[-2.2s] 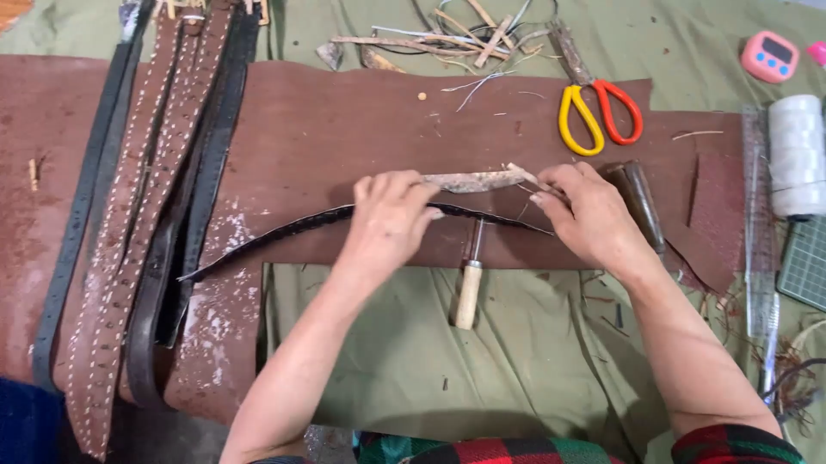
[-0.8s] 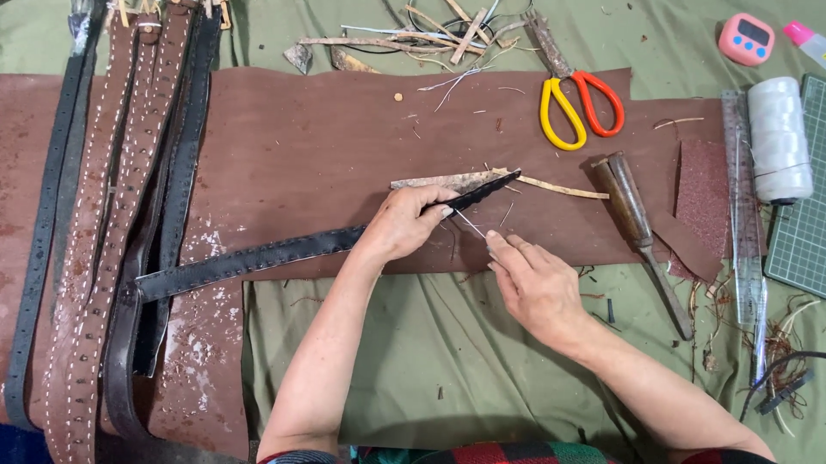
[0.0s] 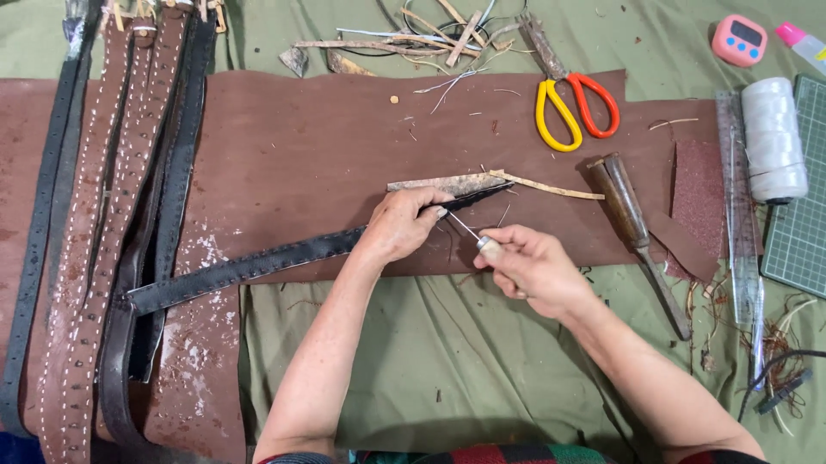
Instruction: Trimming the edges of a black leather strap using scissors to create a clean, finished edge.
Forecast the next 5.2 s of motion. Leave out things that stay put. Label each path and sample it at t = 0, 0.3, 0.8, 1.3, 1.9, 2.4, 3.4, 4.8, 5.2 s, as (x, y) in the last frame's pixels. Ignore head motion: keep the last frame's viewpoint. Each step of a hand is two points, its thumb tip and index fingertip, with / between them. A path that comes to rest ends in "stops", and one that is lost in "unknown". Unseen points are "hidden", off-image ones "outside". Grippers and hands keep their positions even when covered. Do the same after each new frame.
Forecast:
black leather strap: (333, 242) (333, 240) (340, 246) (340, 242) (334, 249) (334, 247) (331, 256) (345, 263) (348, 261)
left hand: (436, 207)/(451, 195) (437, 207)/(452, 196) (444, 202)/(453, 187) (444, 204)/(452, 192) (436, 201)/(448, 185) (437, 192)/(445, 191) (440, 190)/(445, 202) (441, 185)/(451, 195) (447, 191)/(454, 190)
right hand: (486, 256)/(479, 234) (481, 262)/(478, 238) (498, 233)/(478, 232) (488, 249)/(482, 231) (498, 233)/(473, 226) (487, 252)/(481, 233) (486, 250)/(479, 232) (491, 242)/(479, 228) (498, 247)/(491, 228)

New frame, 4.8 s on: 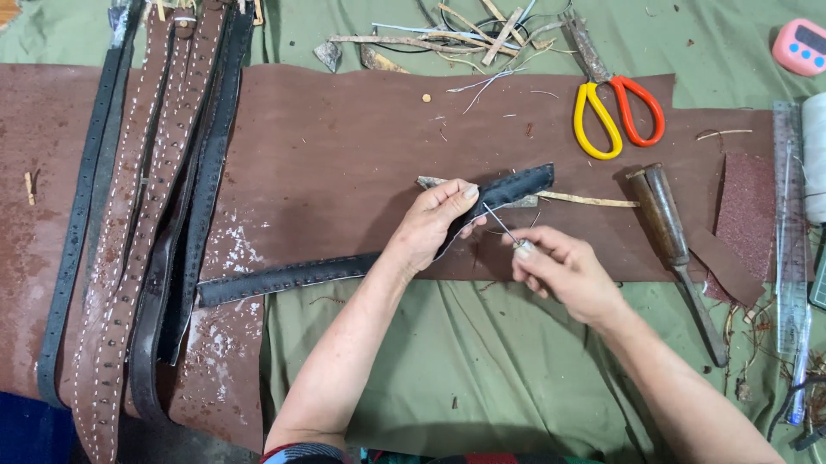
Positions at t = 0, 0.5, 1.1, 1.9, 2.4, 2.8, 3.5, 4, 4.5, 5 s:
black leather strap: (372, 264) (374, 263) (387, 256) (383, 261) (385, 259) (388, 257) (391, 254) (379, 267) (379, 267) (363, 283)
awl with pale wooden handle: (527, 250) (530, 245) (542, 248) (538, 251) (537, 250) (535, 253) (527, 252) (550, 253) (555, 240) (555, 240)
left hand: (473, 191)/(483, 202) (479, 197)/(486, 197) (485, 202)/(491, 195) (481, 206)/(491, 192) (487, 214)/(492, 192) (489, 216)/(492, 195) (485, 216)/(491, 195) (466, 196)/(473, 182) (469, 197)/(481, 184) (469, 200)/(480, 181)
right hand: (521, 252)/(508, 237) (527, 258)/(521, 238) (542, 255)/(533, 247) (532, 259)/(529, 241) (530, 256)/(528, 242) (524, 259)/(531, 235) (515, 262)/(518, 242) (537, 264)/(539, 239) (715, 193)/(715, 179) (598, 124)/(615, 95)

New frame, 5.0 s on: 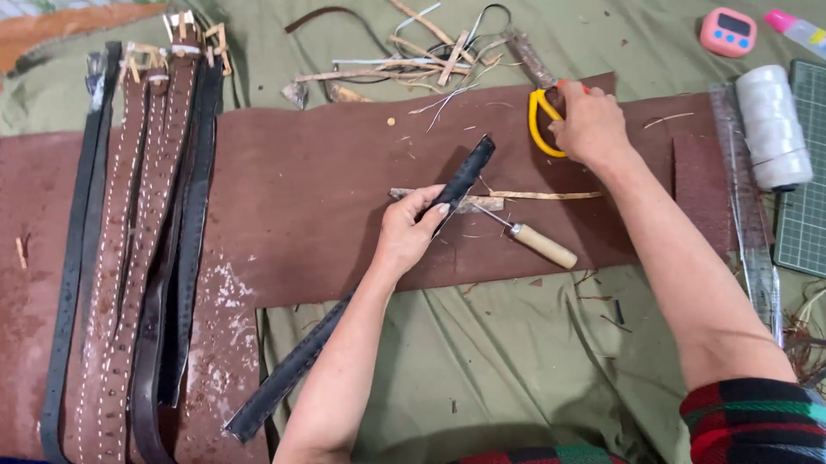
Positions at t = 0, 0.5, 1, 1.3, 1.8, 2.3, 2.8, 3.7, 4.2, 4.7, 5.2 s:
black leather strap: (350, 300) (356, 292) (361, 286) (361, 286) (362, 284) (352, 291) (355, 289) (341, 305) (352, 294) (391, 289) (393, 286)
scissors with yellow and red handles: (550, 88) (598, 147) (528, 265) (524, 263) (531, 262) (535, 260) (534, 264) (531, 271) (533, 272) stops
left hand: (442, 209)/(449, 190) (445, 212)/(451, 187) (452, 211)/(455, 186) (453, 211)/(456, 187) (453, 213)/(458, 188) (447, 216)/(455, 189) (445, 224)/(460, 205) (455, 221)/(461, 200) (454, 224)/(461, 204) (457, 221)/(461, 196) (461, 223)/(464, 196)
right hand: (553, 125)/(565, 96) (588, 188)/(590, 129) (545, 278)/(516, 276) (541, 273)/(517, 280) (538, 271)/(523, 275) (534, 272)/(519, 274) (525, 280)/(541, 292) (519, 284)/(526, 280) (519, 287)/(526, 286) (528, 287)/(535, 285) (523, 287)/(527, 282)

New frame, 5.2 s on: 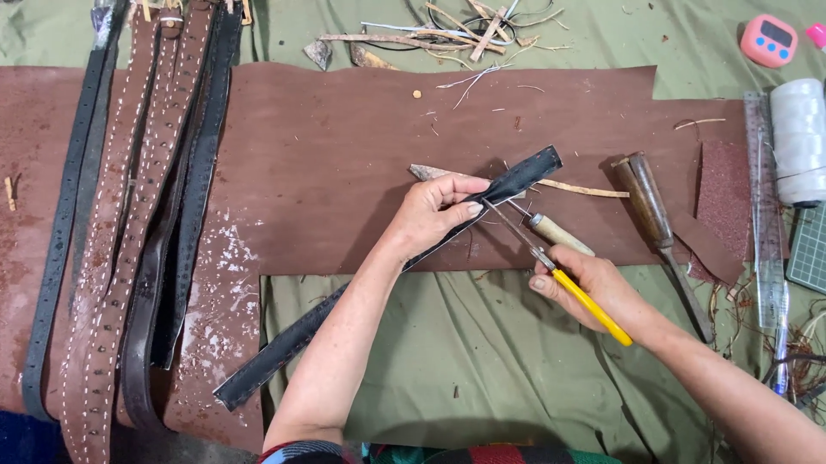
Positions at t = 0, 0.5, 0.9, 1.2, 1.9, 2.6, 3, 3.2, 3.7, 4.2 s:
black leather strap: (405, 266) (353, 283) (353, 284) (352, 286) (364, 282) (488, 213) (477, 186) (464, 181) (458, 182) (489, 184)
scissors with yellow and red handles: (552, 269) (550, 268) (547, 264) (546, 266) (544, 273) (584, 212) (575, 186) (568, 177) (564, 177) (565, 186)
left hand: (482, 208)/(488, 181) (482, 209)/(489, 182) (478, 206)/(482, 180) (478, 205)/(482, 178) (470, 182)/(466, 148) (522, 90)/(515, 58) (511, 64)/(504, 26) (502, 59)/(492, 22) (491, 62)/(486, 31) (480, 74)/(484, 54)
right hand: (536, 279)/(541, 275) (535, 284)/(539, 273) (532, 279)/(537, 272) (532, 284)/(535, 268) (549, 272)/(535, 305) (606, 216)/(539, 231) (605, 182)/(533, 205) (596, 173)/(527, 198) (580, 170)/(523, 202) (572, 189)/(525, 208)

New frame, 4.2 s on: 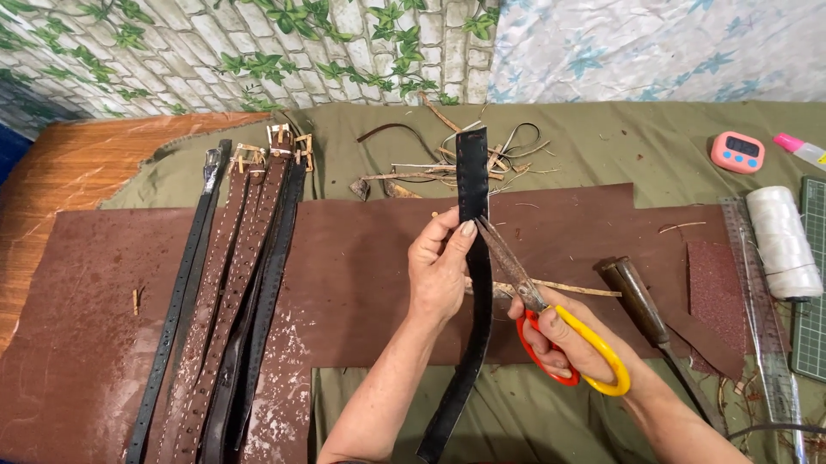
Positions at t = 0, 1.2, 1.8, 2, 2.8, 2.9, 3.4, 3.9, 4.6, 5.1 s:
black leather strap: (483, 303) (492, 309) (497, 310) (491, 309) (502, 311) (501, 310) (499, 307) (497, 311) (499, 318) (498, 321)
scissors with yellow and red handles: (539, 305) (529, 315) (526, 319) (528, 322) (522, 317) stops
left hand: (469, 225)/(472, 209) (460, 238)/(462, 229) (461, 237)/(466, 238) (461, 240)/(467, 240) (461, 237)/(467, 239) (463, 237)/(470, 240) (469, 238)/(475, 240) (465, 238)/(470, 239) stops
right hand: (541, 312)/(513, 319) (518, 324)/(504, 323) (509, 329)/(507, 326) (509, 332)/(509, 330) (498, 324)/(508, 325) (501, 325)/(511, 326) (502, 323)/(509, 315) (504, 323)/(504, 317) (508, 331)/(501, 318) (506, 332)/(500, 322)

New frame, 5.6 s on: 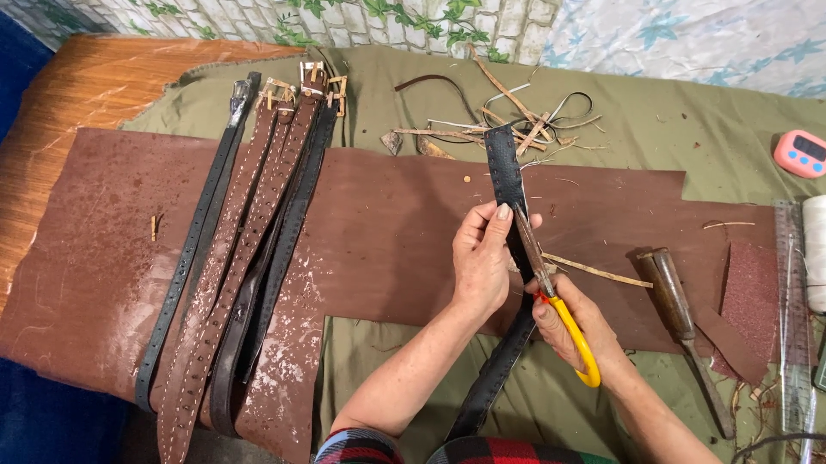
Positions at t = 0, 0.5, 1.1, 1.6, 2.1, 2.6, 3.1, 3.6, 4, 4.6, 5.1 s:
scissors with yellow and red handles: (550, 294) (556, 295) (558, 306) (557, 304) (557, 305) (555, 306) (551, 310) stops
left hand: (506, 208)/(510, 210) (504, 206)/(510, 209) (491, 204)/(500, 202) (499, 210)/(504, 205) (501, 212)/(508, 211) (503, 216)/(510, 219) (502, 221)/(508, 228) (499, 222)/(505, 226) (506, 223)/(513, 227) stops
right hand: (534, 306)/(526, 297) (553, 305)/(531, 299) (566, 326)/(528, 308) (555, 320)/(530, 305) (540, 321)/(537, 305) (531, 320)/(539, 305) (524, 318)/(549, 315) (524, 311)/(539, 309) (523, 309)/(530, 305) (520, 314)/(545, 310) (523, 311)/(539, 307)

